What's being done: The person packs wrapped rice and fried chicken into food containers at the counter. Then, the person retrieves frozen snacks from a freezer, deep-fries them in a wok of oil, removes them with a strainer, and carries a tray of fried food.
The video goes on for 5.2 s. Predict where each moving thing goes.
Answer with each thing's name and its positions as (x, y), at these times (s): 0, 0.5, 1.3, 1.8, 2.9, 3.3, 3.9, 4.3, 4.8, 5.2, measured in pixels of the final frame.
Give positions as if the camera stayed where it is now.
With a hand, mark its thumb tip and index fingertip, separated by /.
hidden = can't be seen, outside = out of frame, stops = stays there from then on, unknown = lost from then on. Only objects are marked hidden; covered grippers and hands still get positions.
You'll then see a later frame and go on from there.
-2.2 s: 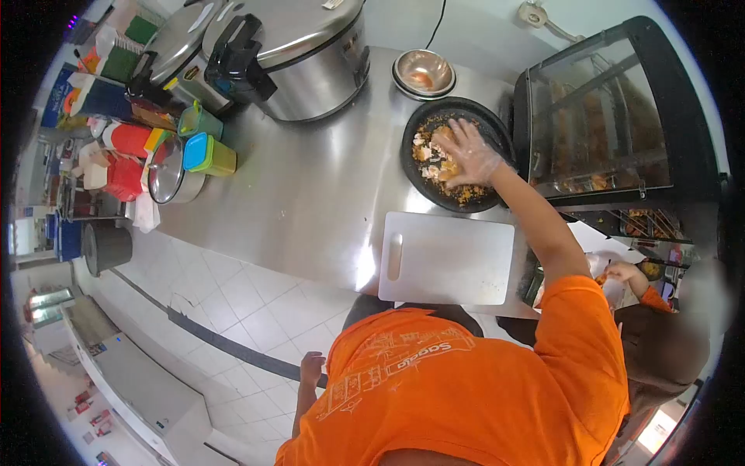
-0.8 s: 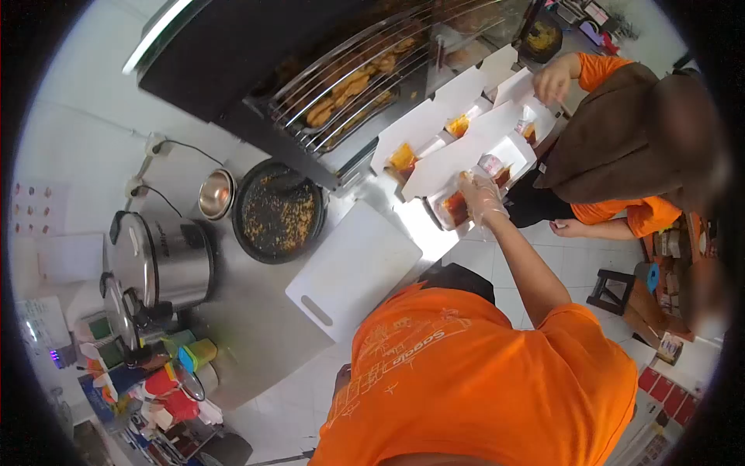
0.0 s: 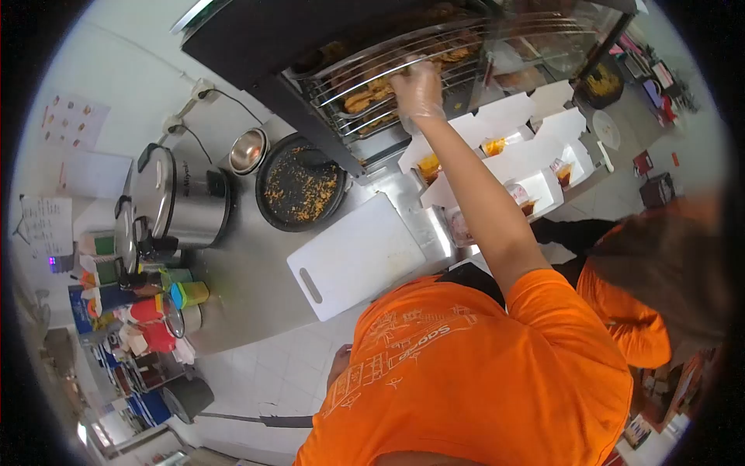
fried chicken piece: (407, 79) (387, 152) (300, 194) (300, 194) (302, 203) (299, 211) (454, 165) (462, 167) (471, 169) (471, 169)
fried chicken piece: hidden hidden hidden hidden hidden hidden hidden (432, 71) (373, 185) (288, 210)
black stone pestle: (314, 160) (314, 160) (274, 158) (290, 202) (313, 159) (313, 159) (313, 159) (313, 159) (313, 159) (301, 159)
left hand: (351, 351)/(354, 344) (348, 364)/(350, 357) (337, 387)/(339, 380) (323, 372)/(325, 365) (330, 383)/(331, 376) (316, 373)/(317, 367) (344, 359)/(347, 352) (345, 333)/(347, 326) (356, 372)/(359, 366) (321, 368)/(323, 362)
right hand: (392, 75)/(402, 70) (388, 159)/(394, 146) (262, 170)/(267, 151) (268, 209)/(279, 188) (289, 207)/(276, 187) (287, 219)/(284, 211) (437, 172)/(449, 160) (427, 67)/(440, 66) (375, 182)/(377, 175) (294, 173)/(284, 155)

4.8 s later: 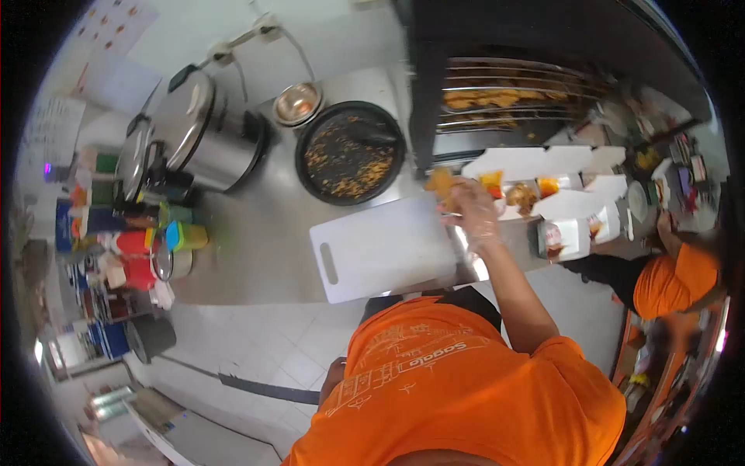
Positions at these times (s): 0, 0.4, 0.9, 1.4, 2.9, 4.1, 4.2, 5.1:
fried chicken piece: (442, 186) (332, 180) (332, 180) (332, 180) (446, 212) hidden hidden hidden
black stone pestle: (371, 135) (359, 131) (332, 167) (344, 140) (380, 135) stops
left hand: (349, 361)/(352, 355) (316, 350)/(318, 344) (317, 366)/(318, 358) (309, 347)/(314, 341) (328, 350)/(332, 342) (350, 352)/(350, 345) (349, 353)/(349, 346) (353, 347)/(352, 340)
right hand: (454, 186)/(453, 179) (353, 144)/(347, 121) (313, 169)/(325, 150) (316, 152)/(334, 135) (444, 185)/(440, 185) (481, 110)/(488, 92) (488, 114)/(498, 97) (489, 116)/(511, 96)

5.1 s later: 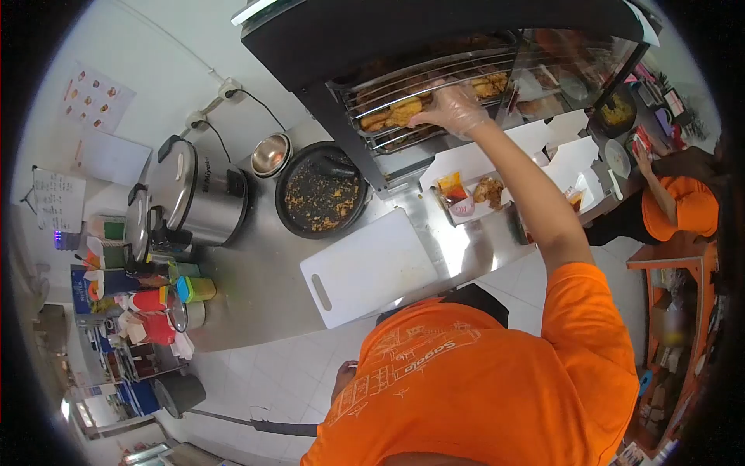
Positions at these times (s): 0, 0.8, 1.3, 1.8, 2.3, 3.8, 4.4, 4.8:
fried chicken piece: (404, 112) (402, 114) (423, 108) (333, 199) stops
fried chicken piece: hidden hidden hidden (435, 100) (432, 103) (345, 178) stops
fried chicken piece: hidden hidden hidden hidden hidden (433, 120) (296, 204) (310, 194)
black stone pestle: (336, 168) (336, 168) (336, 168) (336, 168) (336, 168) (336, 168) (336, 168) (307, 154)
left hand: (361, 369)/(359, 363) (361, 362)/(360, 358) (361, 360)/(358, 355) (359, 371)/(357, 366) (363, 369)/(362, 362) (354, 358)/(356, 352) (340, 378)/(341, 372) (332, 388)/(333, 382)
right hand: (412, 124)/(433, 99) (379, 107)/(405, 94) (399, 113)/(429, 96) (359, 187)/(368, 177) (418, 106)/(419, 88) (432, 131)/(445, 108) (302, 196)/(292, 181) (295, 163)/(297, 147)

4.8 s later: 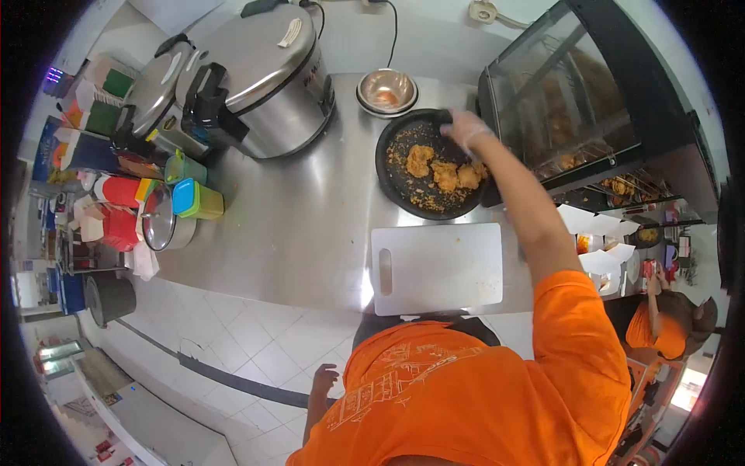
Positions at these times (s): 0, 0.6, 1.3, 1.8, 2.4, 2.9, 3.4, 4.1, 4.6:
fried chicken piece: (419, 160) (419, 160) (419, 160) (419, 160) (419, 160) (409, 159) (394, 157) (594, 241) (591, 249)
black stone pestle: (442, 120) (418, 149) (447, 179) (468, 160) (459, 171) (452, 136) stops
left hand: (334, 373)/(336, 365) (336, 356)/(336, 349) (334, 356)/(337, 350) (335, 361)/(339, 354) (334, 367)/(336, 360) (327, 363)/(329, 356) (323, 373)/(324, 365) (366, 339)/(367, 332) (358, 365)/(356, 357)
right hand: (446, 126)/(450, 110) (410, 142)/(425, 131) (443, 171)/(460, 155) (457, 155)/(470, 143) (451, 168)/(465, 152) (418, 172)/(417, 137) (405, 168)/(397, 150) (592, 244)/(597, 253) (461, 212)/(460, 196)

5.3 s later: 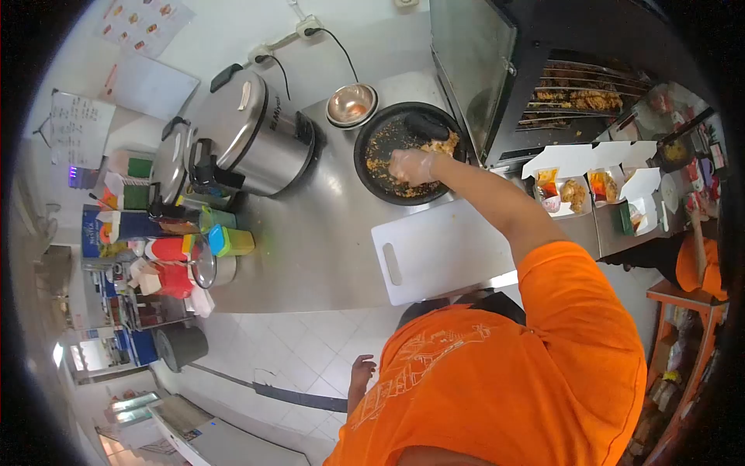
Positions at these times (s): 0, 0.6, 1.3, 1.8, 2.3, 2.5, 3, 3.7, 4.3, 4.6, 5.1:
fried chicken piece: (399, 169) (634, 221) (641, 213) (641, 213) (641, 213) (641, 213) (641, 213) (641, 213) hidden hidden hidden
fried chicken piece: (442, 146) (442, 146) (442, 146) (434, 150) (427, 161) (427, 152) (602, 211) (625, 191) (636, 179) stops
left hand: (373, 365)/(375, 358) (409, 328)/(412, 319) (409, 353)/(411, 344) (386, 368)/(385, 361) (367, 357)/(368, 349) (364, 342)/(367, 334) (556, 245)/(564, 230) (631, 246)/(633, 234) (550, 209)/(545, 215) (438, 213)/(428, 208) (467, 324)/(458, 314)
right hand: (415, 182)/(400, 177) (632, 209)/(635, 209) (520, 207)/(521, 194) (419, 154)/(433, 119) (418, 163)/(425, 157) (418, 159)/(424, 155) (616, 195)/(612, 194) (652, 160)/(654, 166) (584, 221)/(576, 213) (654, 171)/(657, 160) (624, 140)/(628, 132)

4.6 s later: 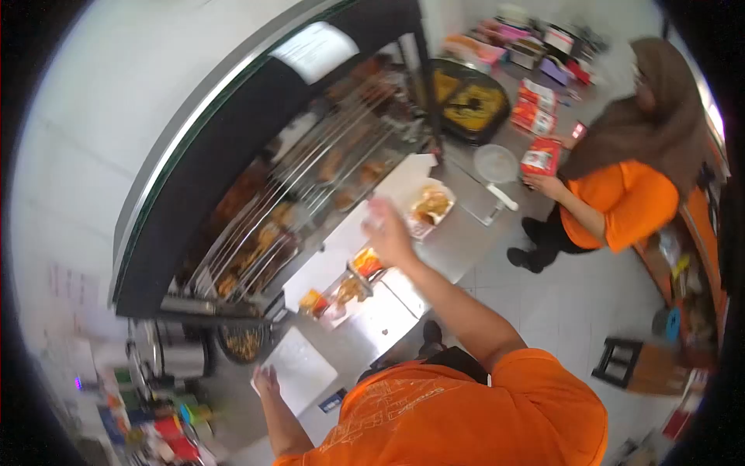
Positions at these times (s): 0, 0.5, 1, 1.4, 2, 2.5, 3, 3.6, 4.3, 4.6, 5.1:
sliding glass warmer door: (343, 151) (324, 167) (225, 311) hidden hidden hidden hidden hidden hidden hidden hidden
left hand: (260, 365)/(259, 362) (334, 424)/(325, 419) outside outside outside outside outside unknown
right hand: (359, 232)/(362, 213) (291, 255)/(291, 243) (274, 394)/(265, 373) (321, 438)/(320, 438) outside outside outside outside unknown

